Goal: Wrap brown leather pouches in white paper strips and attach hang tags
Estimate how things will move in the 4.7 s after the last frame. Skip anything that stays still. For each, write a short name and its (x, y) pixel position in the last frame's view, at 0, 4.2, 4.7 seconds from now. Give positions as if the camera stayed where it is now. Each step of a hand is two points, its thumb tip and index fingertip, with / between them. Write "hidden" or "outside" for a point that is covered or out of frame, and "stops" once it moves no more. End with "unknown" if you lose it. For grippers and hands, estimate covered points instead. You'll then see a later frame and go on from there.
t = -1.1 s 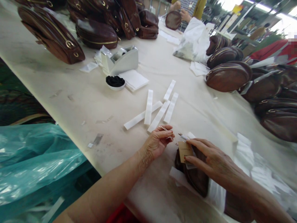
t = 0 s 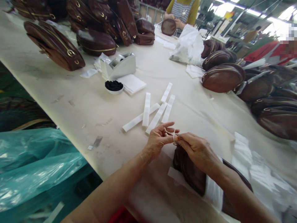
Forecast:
brown leather pouch: (278, 123) outside outside
right hand: (177, 139)/(177, 145) outside/(292, 118) outside

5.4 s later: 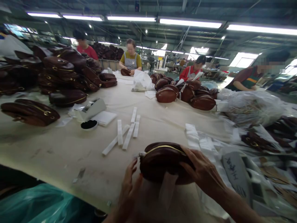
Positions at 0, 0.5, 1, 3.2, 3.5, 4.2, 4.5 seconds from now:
brown leather pouch: (167, 164) (169, 163) (173, 164) hidden (177, 163) stops
left hand: (140, 171)/(142, 160) (174, 174)/(176, 162) (166, 158)/(166, 158) unknown
right hand: (184, 162)/(182, 146) (183, 167)/(178, 158) (175, 161)/(178, 151) (206, 158)/(199, 151) (194, 173)/(192, 166) (196, 168)/(195, 164) (188, 157)/(192, 153)

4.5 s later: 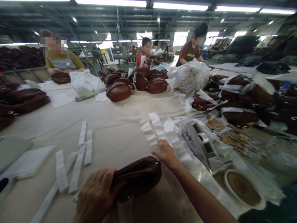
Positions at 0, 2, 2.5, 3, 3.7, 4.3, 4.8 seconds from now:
brown leather pouch: (132, 180) (141, 160) (128, 162) (133, 159) (139, 156) (140, 152) (140, 154)
short white paper strip: (89, 147) (89, 147) (89, 147) (90, 149) (122, 124) (116, 141) hidden
left hand: (122, 179)/(116, 173) (139, 145)/(135, 146) (139, 143)/(137, 143) unknown
right hand: (154, 151)/(157, 144) (142, 194)/(142, 194) (111, 145)/(113, 145) (91, 145)/(89, 150) (127, 126)/(128, 124) (132, 138)/(131, 138) (138, 141)/(137, 144)

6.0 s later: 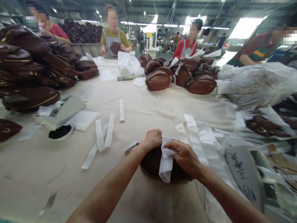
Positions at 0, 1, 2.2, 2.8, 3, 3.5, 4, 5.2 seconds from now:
brown leather pouch: (167, 162) (169, 161) (170, 161) (171, 161) (171, 163) (170, 163) (172, 156) (170, 156)
translucent white wrapping strip: (167, 147) (169, 151) (170, 155) (174, 156) (176, 156) (172, 158) (172, 153) (168, 153)
left hand: (160, 140)/(160, 140) (167, 170)/(169, 169) (162, 173)/(169, 170) (175, 193)/(176, 178) (178, 190)/(176, 171) (172, 181)/(177, 173) (165, 178)/(175, 172) (158, 172)/(170, 175)
right hand: (170, 150)/(166, 150) (170, 158)/(168, 160) (173, 171)/(167, 171) (179, 181)/(171, 172) (176, 180)/(172, 174) outside (182, 179)/(174, 173) (177, 176)/(172, 177)

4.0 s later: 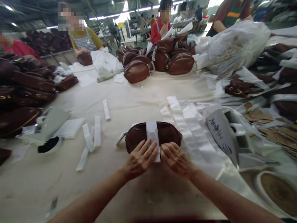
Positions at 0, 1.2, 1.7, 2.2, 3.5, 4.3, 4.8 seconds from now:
brown leather pouch: (153, 138) (151, 138) (153, 141) (151, 139) (148, 134) (150, 135) (151, 136)
long white paper strip: hidden hidden hidden hidden hidden (219, 85) (222, 72)
left hand: (150, 158)/(157, 150) (143, 155)/(154, 154) (145, 143)/(153, 136) (145, 156)/(154, 152) (142, 150)/(155, 147) unknown
right hand: (163, 154)/(157, 151) (158, 152)/(155, 154) (158, 155)/(158, 153) (160, 155)/(154, 154) (168, 149)/(163, 148) (216, 88)/(219, 90) (222, 93)/(218, 92)

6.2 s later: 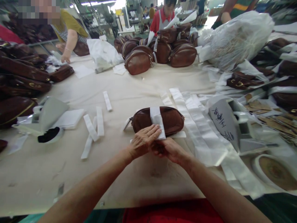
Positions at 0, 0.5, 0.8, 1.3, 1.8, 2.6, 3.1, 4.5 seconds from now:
translucent white wrapping strip: (156, 119) (156, 119) (156, 119) (156, 121) (157, 121) (157, 122) (157, 123) (160, 126)
left hand: (155, 139)/(161, 131) (155, 138)/(160, 132) (157, 139)/(162, 135) (158, 141)/(163, 137) (158, 141)/(164, 136) (158, 142)/(163, 138) (159, 142)/(163, 138) (163, 139)/(163, 136)
right hand: (155, 142)/(154, 146) (164, 141)/(157, 136) (165, 141)/(156, 137) (178, 152)/(170, 149) (164, 158)/(160, 156) (168, 155)/(161, 156) (170, 169)/(159, 173) (156, 101)/(154, 100)

